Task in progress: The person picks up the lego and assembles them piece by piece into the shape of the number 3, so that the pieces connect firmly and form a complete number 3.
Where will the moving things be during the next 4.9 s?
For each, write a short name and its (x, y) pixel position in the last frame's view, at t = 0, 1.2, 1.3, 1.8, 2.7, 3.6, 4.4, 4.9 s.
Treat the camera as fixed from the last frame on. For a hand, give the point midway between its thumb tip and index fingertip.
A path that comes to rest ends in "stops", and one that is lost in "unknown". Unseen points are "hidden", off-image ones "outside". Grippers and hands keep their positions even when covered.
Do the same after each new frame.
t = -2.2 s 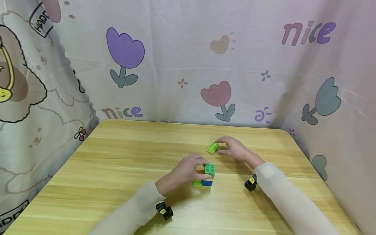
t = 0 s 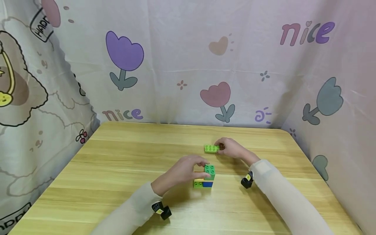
lime green flat lego plate: (212, 149) (215, 146) (215, 146) (215, 148) (213, 159) (207, 165) stops
right hand: (213, 150) (216, 149) (216, 149) (217, 152) (215, 163) (210, 170) (207, 171) (207, 172)

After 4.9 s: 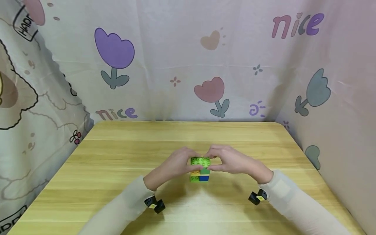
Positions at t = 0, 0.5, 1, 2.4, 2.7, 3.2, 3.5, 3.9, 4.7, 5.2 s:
lime green flat lego plate: (200, 161) (201, 163) (200, 163) (200, 162) (200, 162) (200, 163) (200, 163) (199, 163) (199, 156) (199, 151)
left hand: (199, 166) (199, 167) (199, 167) (190, 166) (187, 169) (188, 174) (190, 174) (190, 174) (190, 171) (190, 167)
right hand: (202, 167) (202, 169) (201, 168) (202, 168) (203, 171) (203, 172) (203, 173) (202, 173) (202, 165) (204, 157)

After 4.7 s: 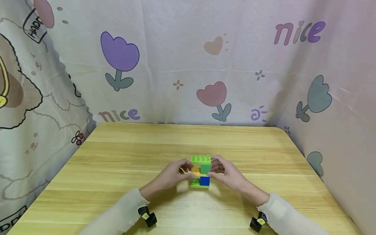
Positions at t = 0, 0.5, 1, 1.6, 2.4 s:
lime green flat lego plate: (201, 159) (201, 154) (201, 152) (201, 154) (200, 158)
multicolored lego block stack: (201, 176) (202, 171) (203, 168) (203, 169) (202, 172)
right hand: (204, 168) (205, 160) (205, 158) (205, 161) (203, 163)

